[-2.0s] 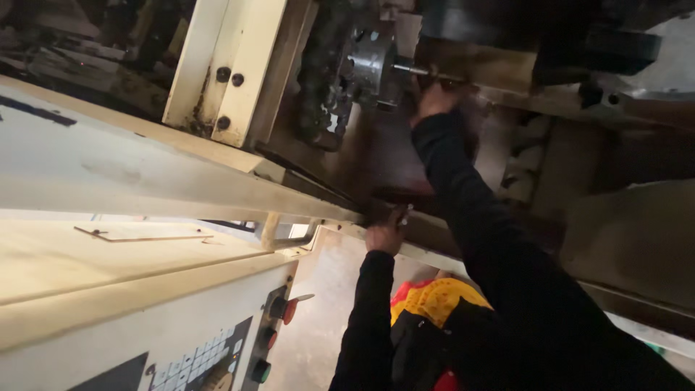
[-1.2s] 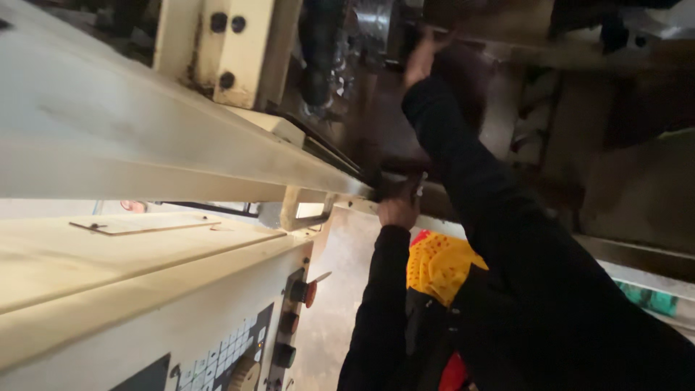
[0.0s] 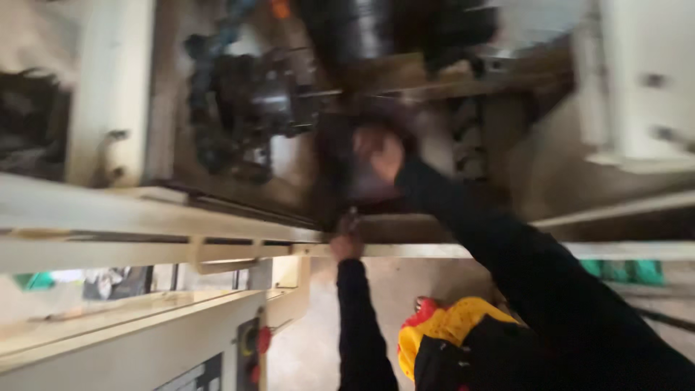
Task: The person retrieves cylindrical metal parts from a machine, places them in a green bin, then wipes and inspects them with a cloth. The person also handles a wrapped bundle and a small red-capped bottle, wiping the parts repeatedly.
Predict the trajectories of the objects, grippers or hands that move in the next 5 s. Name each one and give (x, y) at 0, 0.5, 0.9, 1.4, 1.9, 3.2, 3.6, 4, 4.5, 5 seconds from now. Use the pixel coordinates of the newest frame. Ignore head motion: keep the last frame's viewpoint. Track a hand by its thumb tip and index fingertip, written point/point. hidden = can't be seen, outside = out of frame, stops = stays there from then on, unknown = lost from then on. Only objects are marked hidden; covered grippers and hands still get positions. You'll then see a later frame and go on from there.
machined steel rod: (351, 219) (423, 254) (585, 252) outside (615, 161) (443, 257) hidden hidden hidden hidden
machined steel rod: hidden hidden outside outside outside (477, 254) hidden hidden hidden hidden
left hand: (356, 219)/(345, 210) (428, 250)/(427, 242) (611, 235)/(600, 235) outside (622, 130)/(632, 138) (452, 252)/(447, 243) unknown
right hand: (354, 136)/(349, 130) (473, 270)/(469, 248) (665, 229)/(655, 215) outside outside unknown

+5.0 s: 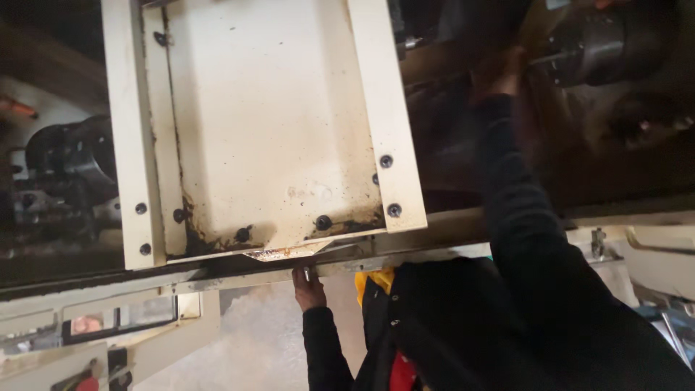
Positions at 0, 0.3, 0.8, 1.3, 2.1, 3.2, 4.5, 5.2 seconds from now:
machined steel rod: hidden hidden hidden hidden (309, 264) (220, 366) (50, 314) (160, 286)
machined steel rod: hidden hidden hidden hidden (312, 264) (221, 361) (53, 311) (164, 283)
cream sliding machine door: (43, 315) (43, 315) (43, 315) (43, 315) (43, 315) (43, 315) (6, 310) (46, 285)
cream sliding machine door: (652, 228) (652, 228) (652, 228) (652, 228) (640, 215) (439, 219) (438, 189) (444, 164)
right hand: (496, 33)/(490, 31) (408, 37)/(413, 29) (405, 36)/(412, 22) (440, 71)/(450, 46) outside/(693, 181) (389, 238)/(391, 241) (357, 241)/(356, 249) (360, 233)/(358, 244)

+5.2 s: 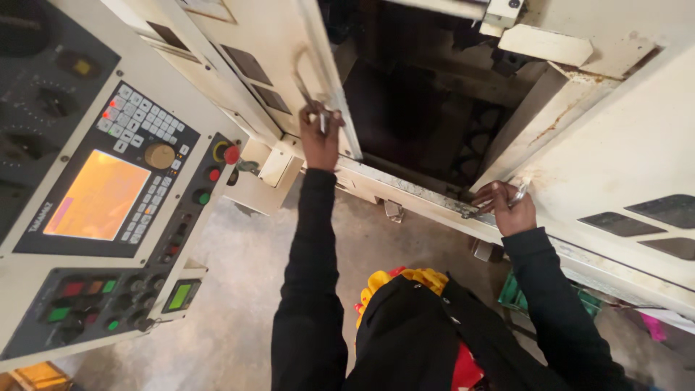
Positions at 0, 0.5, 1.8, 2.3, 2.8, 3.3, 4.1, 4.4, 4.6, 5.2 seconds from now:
machined steel rod: (320, 122) (414, 176) (448, 227) (484, 242) (533, 257) (511, 251) (527, 245) (533, 251) stops
machined steel rod: (324, 122) (418, 177) (461, 231) (510, 243) (558, 273) (529, 365) outside outside stops
cream sliding machine door: (266, 60) (327, 67) (587, 188) stops
cream sliding machine door: (624, 163) (674, 164) outside stops
left hand: (338, 113)/(338, 117) (434, 171)/(433, 172) (444, 230)/(455, 202) (481, 259)/(482, 248) (537, 280)/(548, 269) (508, 248)/(511, 260) (525, 250)/(526, 246) (529, 254)/(532, 249) stops
right hand: (496, 183)/(481, 194) (492, 192)/(482, 198) (464, 253)/(455, 264) (512, 267)/(498, 271) (555, 293)/(552, 289) (534, 359)/(519, 351) outside outside outside outside

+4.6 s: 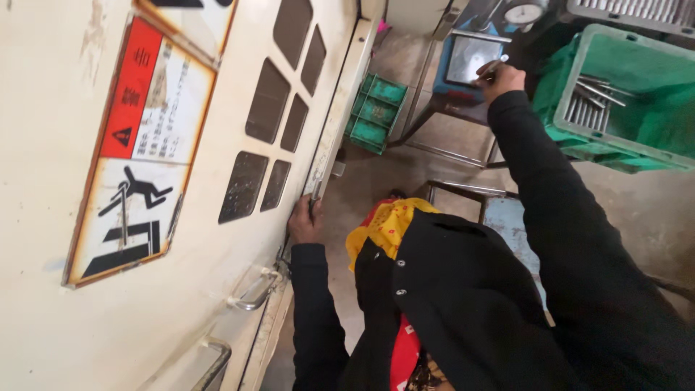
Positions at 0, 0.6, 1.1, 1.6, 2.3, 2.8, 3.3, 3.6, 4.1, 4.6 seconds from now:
machined steel rod: (315, 193) (316, 192) (316, 189) (315, 192) (315, 191) (368, 175) (457, 112) (492, 70) (491, 67) (494, 51)
machined steel rod: (492, 67) (493, 64) (496, 51) (495, 42) (498, 39) (387, 200) (329, 196) (315, 205) stops
left hand: (318, 198)/(312, 192) (319, 198)/(312, 189) (319, 198)/(312, 190) (320, 197)/(314, 191) (319, 196)/(313, 188) (366, 175)/(375, 170) (338, 193)/(336, 182) (322, 200)/(317, 189) stops
right hand: (472, 72)/(474, 64) (471, 72)/(477, 65) (472, 61)/(479, 53) (474, 50)/(481, 45) (471, 45)/(477, 40) (389, 194)/(388, 185) (436, 127)/(443, 121) (474, 73)/(477, 64) (472, 71)/(477, 62) (472, 57)/(480, 51)

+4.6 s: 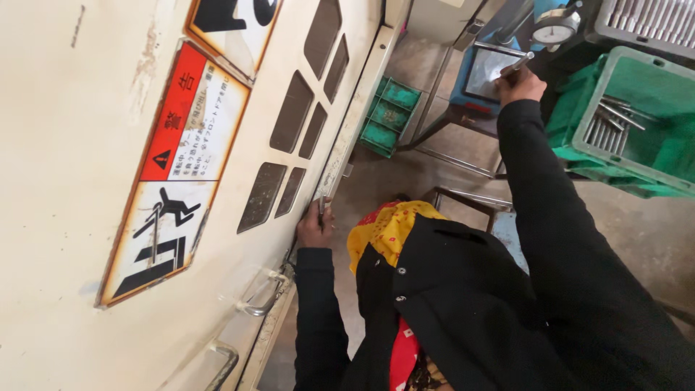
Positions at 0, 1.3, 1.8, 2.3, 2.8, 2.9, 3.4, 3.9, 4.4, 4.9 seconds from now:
machined steel rod: (515, 66) (490, 86) (378, 196) (551, 174) (591, 144) (639, 108) outside outside outside (680, 41)
machined steel rod: (321, 210) (321, 209) (368, 194) (542, 170) (582, 143) (628, 106) (691, 26) outside stops
left hand: (328, 206)/(327, 196) (327, 207)/(326, 197) (366, 190)/(376, 183) (386, 222)/(393, 214) (333, 195)/(338, 187) (333, 189)/(338, 182) (323, 187)/(326, 185) stops
right hand: (492, 71)/(500, 65) (471, 76)/(475, 86) (381, 213)/(379, 203) (532, 181)/(528, 176) (588, 157)/(582, 162) (627, 125)/(623, 135) outside outside outside outside

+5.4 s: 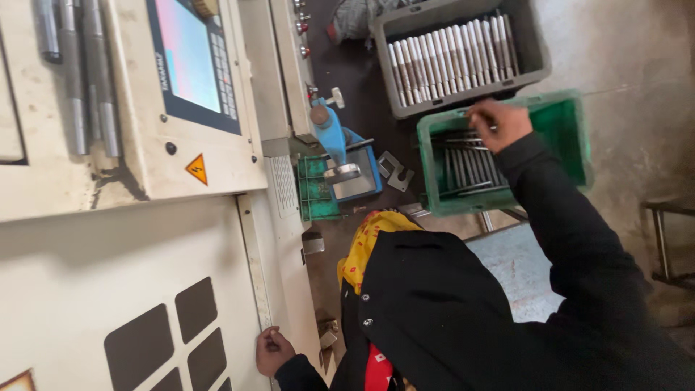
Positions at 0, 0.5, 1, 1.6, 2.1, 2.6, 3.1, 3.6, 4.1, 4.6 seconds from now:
pair of steel rod blanks: hidden (465, 143) (462, 144) (466, 145) (386, 226) (338, 323) (356, 385) (414, 343) (422, 348) outside
left hand: (272, 330)/(275, 327) (272, 329)/(275, 326) (272, 329)/(276, 326) (273, 330)/(276, 326) (272, 329)/(273, 325) (295, 334)/(303, 315) (331, 385)/(343, 376) (392, 345)/(380, 329) (411, 362)/(402, 349) outside/(414, 389)
right hand: (474, 119)/(472, 114) (478, 148)/(482, 122) (470, 169)/(479, 150) (471, 156)/(479, 145) (401, 248)/(403, 235) (354, 334)/(345, 324) (373, 370)/(362, 371) (426, 352)/(419, 365) (424, 348)/(408, 355) outside

